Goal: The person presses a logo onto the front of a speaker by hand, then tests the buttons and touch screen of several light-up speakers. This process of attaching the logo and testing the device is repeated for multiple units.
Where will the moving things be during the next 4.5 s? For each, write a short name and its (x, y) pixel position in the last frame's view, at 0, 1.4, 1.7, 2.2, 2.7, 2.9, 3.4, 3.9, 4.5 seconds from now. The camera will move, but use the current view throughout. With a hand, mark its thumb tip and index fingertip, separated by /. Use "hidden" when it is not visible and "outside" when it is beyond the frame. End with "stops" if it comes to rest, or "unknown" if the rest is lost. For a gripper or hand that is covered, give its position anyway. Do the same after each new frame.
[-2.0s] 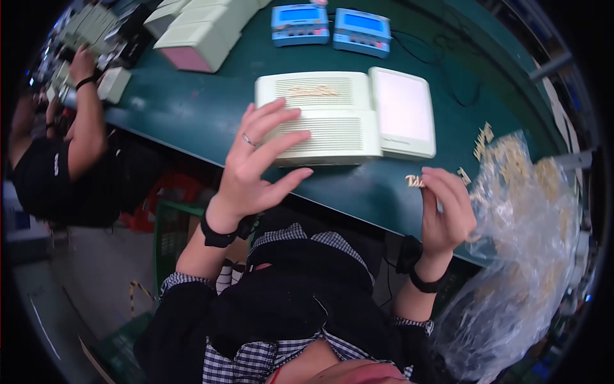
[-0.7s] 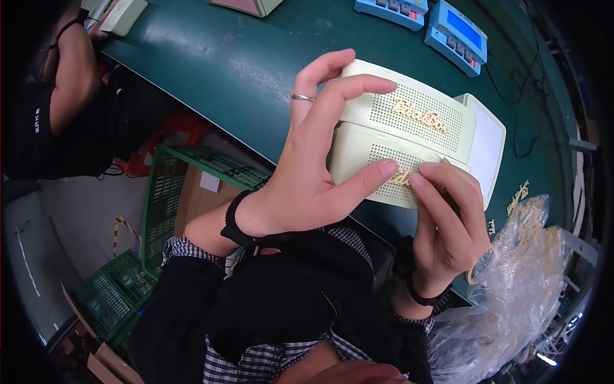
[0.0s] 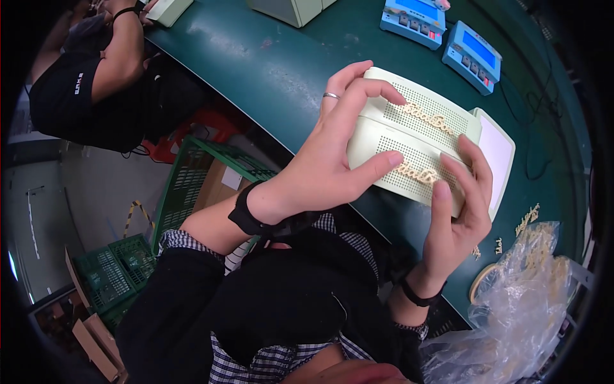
pale green speaker: (422, 110) (423, 100) (438, 119) (429, 105) (420, 112) (384, 83) (329, 93) (331, 99) (398, 164)
pale green speaker: (405, 168) (390, 151) (402, 169) (399, 154) (394, 194) (381, 195) (366, 192) (391, 176) (469, 157)
pale green speaker: (495, 158) (495, 158) (495, 158) (495, 158) (495, 158) (495, 158) (495, 158) (495, 158) (525, 156)
gold script logo: (414, 173) (394, 138) (397, 143) (397, 137) (386, 185) (344, 215) hidden hidden hidden
left hand: (388, 159)/(395, 89) (410, 155)/(347, 77) (409, 156)/(361, 80) (388, 133)/(349, 55) (392, 112)/(425, 70) (326, 94)/(368, 63) (287, 92)/(354, 53) (285, 109)/(354, 63) (348, 131)/(431, 144)

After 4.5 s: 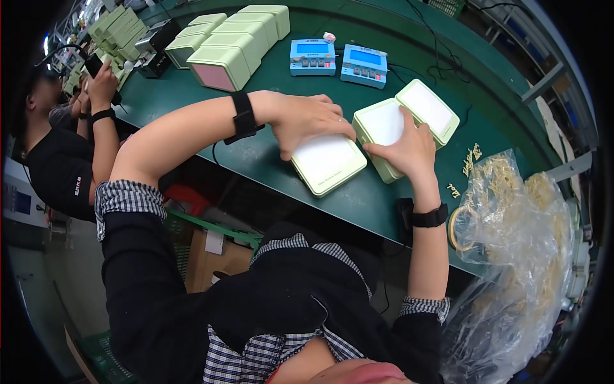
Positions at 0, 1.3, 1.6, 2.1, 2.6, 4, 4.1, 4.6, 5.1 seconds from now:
pale green speaker: (326, 159) (352, 94) stops
pale green speaker: (389, 137) (409, 125) stops
pale green speaker: (429, 109) (441, 108) stops
pale green speaker: (217, 69) (208, 80) (221, 95) (219, 96) (274, 181) (363, 174) stops
pale green speaker: (233, 50) (231, 72) (243, 91) (239, 92) (338, 161) (377, 137) stops
clear plastic bag of gold logos: (508, 254) (508, 254) (508, 254) (508, 254) (508, 255) (521, 257) (519, 257) (522, 253) (521, 246)
left hand: (287, 152)/(349, 139) (240, 75)/(235, 46) (228, 93)/(220, 65) (221, 94)/(214, 58) (216, 166)/(274, 101) (325, 183)/(392, 140) stops
right hand: (369, 149)/(403, 109) (437, 178)/(455, 156) (434, 214)/(439, 200) (502, 268)/(508, 267) (493, 236)/(505, 229) (486, 203)/(491, 190) (483, 203)/(487, 192) (495, 196)/(499, 192) (508, 200)/(508, 197)

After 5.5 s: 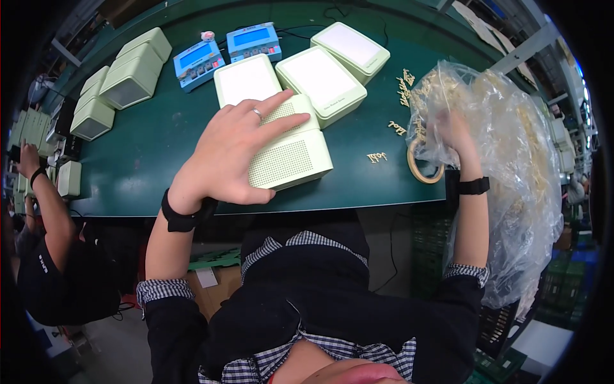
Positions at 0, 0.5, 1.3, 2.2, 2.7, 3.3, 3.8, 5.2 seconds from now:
pale green speaker: (288, 161) (288, 164) (285, 162) (283, 161) (285, 162) (278, 177) stops
pale green speaker: (285, 117) (280, 123) (280, 121) (278, 119) (281, 119) (263, 130) stops
gold script logo: hidden hidden hidden hidden hidden (325, 209) (258, 123) (273, 130)
gold script logo: hidden hidden hidden hidden hidden (370, 199) (360, 109) hidden
clear plastic bag of gold logos: (499, 163) (496, 156) (497, 162) (509, 172) (496, 179) (451, 127) stops
left hand: (261, 190)/(303, 115) (267, 188)/(307, 116) (265, 189)/(304, 118) (261, 191)/(301, 119) (264, 192)/(301, 119) (283, 227)/(293, 223) (238, 139)/(236, 128) (251, 149)/(251, 133)
right hand: (435, 119)/(440, 114) (435, 115)/(438, 101) (421, 115)/(422, 114) (467, 123)/(470, 118) (509, 177)/(512, 171) (347, 197)/(354, 183) (338, 122)/(331, 101) (302, 124)/(291, 119)

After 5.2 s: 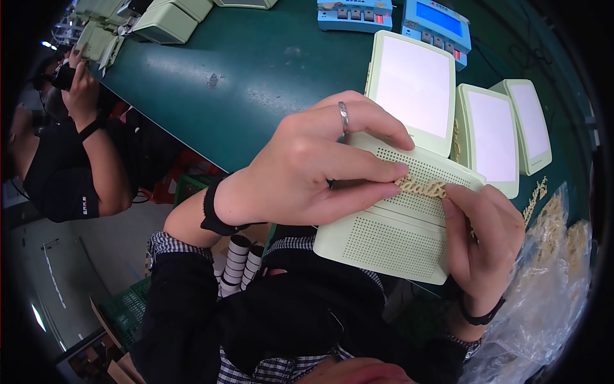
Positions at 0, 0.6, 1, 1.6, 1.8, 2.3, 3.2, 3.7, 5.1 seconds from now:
pale green speaker: (413, 180) (401, 190) (404, 179) (404, 182) (405, 183) (404, 179) (410, 176) (414, 178) (408, 170)
gold script logo: (422, 188) (419, 195) (419, 188) (422, 185) (420, 189) (418, 186) (424, 181) (404, 166) (409, 164)
gold script logo: hidden (471, 237) (472, 235) (474, 230) (475, 231) (472, 229) (487, 205) (488, 197) (483, 188)
left hand: (380, 191)/(396, 176) (378, 203)/(404, 177) (383, 193)/(401, 179) (378, 184)/(405, 173) (377, 181)/(402, 172) (393, 175)/(419, 135) (409, 177)/(412, 141) (416, 180)/(399, 143) (438, 183)/(407, 155)

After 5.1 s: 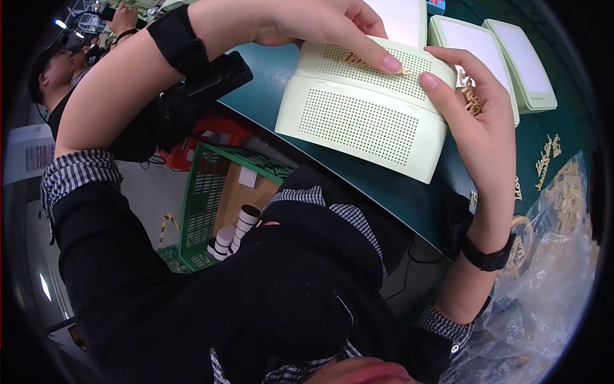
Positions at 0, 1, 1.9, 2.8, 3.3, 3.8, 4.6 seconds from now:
pale green speaker: (374, 67) (378, 71) (381, 66) (386, 80) (389, 91) (386, 85) (386, 82)
gold script logo: (376, 65) (383, 70) (388, 64) (390, 78) (394, 91) (398, 93) (391, 83)
gold script logo: (469, 96) (478, 104) (475, 98) (477, 113) (478, 117) (478, 118) (477, 101)
left hand: (403, 71)/(380, 67) (398, 87)/(404, 68) (417, 67)/(412, 58) (387, 61)/(398, 40) (383, 102)/(404, 76) (405, 82)/(408, 71) (417, 80)/(410, 70)
right hand: (428, 80)/(428, 59) (431, 84)/(430, 59) (432, 79)/(432, 62) (436, 91)/(437, 68) (437, 96)/(438, 71) (437, 97)/(439, 71) (424, 78)/(431, 82)

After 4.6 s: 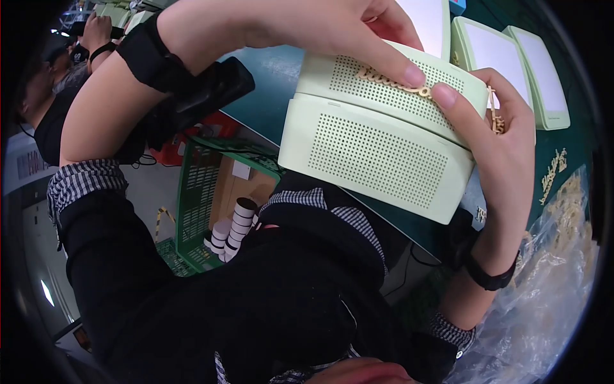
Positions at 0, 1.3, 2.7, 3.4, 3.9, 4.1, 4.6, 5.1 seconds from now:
pale green speaker: (376, 160) (376, 160) (376, 160) (376, 160) (364, 145) (363, 140) (347, 137) (344, 145)
pale green speaker: (391, 84) (385, 70) (385, 70) (385, 70) (374, 66) (374, 61) (366, 55) (362, 63)
gold script logo: (395, 83) hidden (352, 53) (352, 53) (355, 48) (361, 47) (365, 51) (366, 64)
gold script logo: (495, 113) (392, 195) (341, 160) (358, 152) (350, 141) (354, 141) (345, 138) (338, 141)
left hand: (432, 86)/(419, 70) (331, 155)/(377, 91) (266, 140)/(251, 125) (277, 134)/(269, 110) (318, 130)/(288, 13) (319, 141)/(285, 22) (335, 144)/(277, 46) (352, 145)/(277, 53)
right hand: (437, 82)/(442, 85) (382, 233)/(424, 108) (340, 181)/(334, 141) (365, 170)/(354, 135) (373, 182)/(387, 114) (362, 185)/(416, 106) (349, 180)/(397, 112) (347, 178)/(398, 116)

